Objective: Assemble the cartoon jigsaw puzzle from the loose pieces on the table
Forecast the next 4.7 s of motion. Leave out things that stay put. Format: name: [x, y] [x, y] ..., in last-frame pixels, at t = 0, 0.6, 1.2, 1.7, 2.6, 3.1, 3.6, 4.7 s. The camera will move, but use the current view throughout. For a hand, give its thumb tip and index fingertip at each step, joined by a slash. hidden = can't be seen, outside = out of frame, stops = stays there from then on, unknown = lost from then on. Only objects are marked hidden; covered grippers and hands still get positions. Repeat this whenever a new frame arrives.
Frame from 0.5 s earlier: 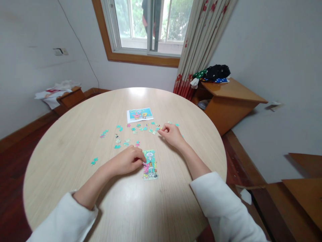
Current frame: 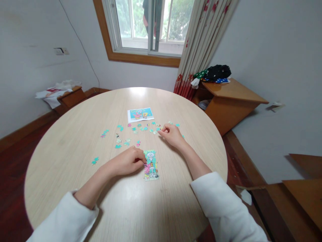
left hand: [142, 162]/[146, 169] [124, 136]/[127, 135] [115, 126]/[119, 126] [120, 129]/[116, 136] [139, 145]/[141, 147] [154, 166]/[153, 145] [155, 179]/[153, 149] [113, 131]/[115, 134]
right hand: [159, 132]/[163, 135] [160, 129]/[162, 132] [165, 119]/[163, 117] [172, 116]/[166, 121] [172, 120]/[167, 124] [170, 121]/[166, 125] [168, 122]/[164, 126] [166, 124]/[162, 128]

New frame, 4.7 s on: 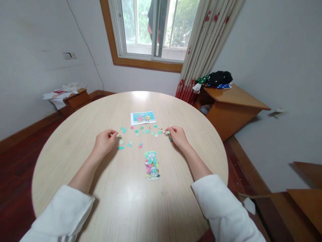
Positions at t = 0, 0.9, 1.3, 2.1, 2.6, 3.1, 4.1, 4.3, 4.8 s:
left hand: [116, 133]/[118, 136] [108, 136]/[105, 135] [107, 137]/[107, 138] [112, 138]/[107, 141] [107, 134]/[106, 141] [113, 139]/[109, 139] [115, 135]/[113, 133] [118, 134]/[115, 133] [118, 134]/[115, 133]

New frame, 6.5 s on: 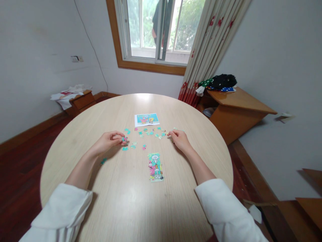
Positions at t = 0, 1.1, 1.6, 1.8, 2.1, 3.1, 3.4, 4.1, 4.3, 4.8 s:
teal and pink puzzle piece: [124, 140] [127, 144] [128, 146] [128, 146] [128, 147] [129, 149] [130, 150] [141, 158] [141, 159] [143, 160]
left hand: [126, 140]/[124, 137] [128, 145]/[128, 143] [129, 146]/[129, 145] [129, 147]/[129, 146] [129, 149]/[129, 147] [128, 152]/[129, 149] [129, 152]/[129, 150] [139, 160]/[141, 158] [139, 162]/[141, 159] [141, 163]/[140, 160]

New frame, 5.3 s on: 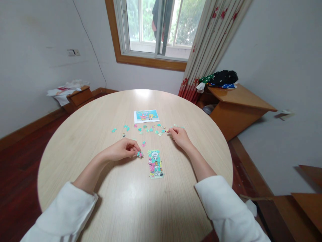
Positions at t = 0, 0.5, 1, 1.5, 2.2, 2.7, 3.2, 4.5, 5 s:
teal and pink puzzle piece: [140, 155] [143, 154] [145, 157] [146, 157] [145, 155] [128, 140] [125, 140] [116, 140] [115, 140]
left hand: [138, 155]/[140, 156] [141, 155]/[144, 155] [142, 157]/[146, 159] [142, 157]/[146, 159] [141, 155]/[144, 156] [129, 140]/[127, 140] [124, 139]/[124, 139] [116, 139]/[116, 140] [114, 140]/[115, 141]
right hand: [170, 129]/[167, 134] [170, 129]/[167, 134] [169, 129]/[167, 134] [170, 129]/[167, 134] [169, 129]/[167, 134] [170, 129]/[167, 134] [170, 129]/[167, 133] [163, 133]/[163, 138] [162, 134]/[163, 139]

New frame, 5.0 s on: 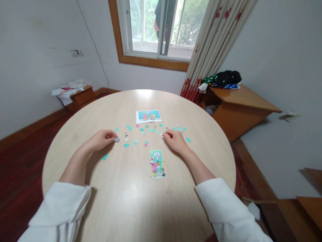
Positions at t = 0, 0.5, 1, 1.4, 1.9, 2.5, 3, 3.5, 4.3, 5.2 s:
pink and teal puzzle piece: [146, 143] [146, 143] [146, 143] [146, 143] [146, 143] [146, 145] [146, 145] [149, 147] [150, 159] [151, 161]
left hand: [116, 140]/[117, 140] [116, 139]/[117, 140] [117, 135]/[115, 138] [132, 136]/[126, 142] [147, 145]/[145, 144] [144, 144]/[146, 144] [144, 145]/[144, 146] [147, 148]/[149, 148] [150, 162]/[150, 161] [152, 161]/[153, 163]

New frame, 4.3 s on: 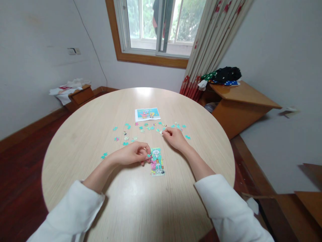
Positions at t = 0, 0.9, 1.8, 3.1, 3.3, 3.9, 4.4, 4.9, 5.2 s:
right hand: [163, 132]/[166, 138] [163, 132]/[166, 138] [163, 132]/[166, 138] [163, 132]/[166, 138] [163, 132]/[166, 138] [163, 132]/[165, 138] [163, 132]/[164, 138] [158, 160]/[159, 158] [157, 161]/[159, 158]

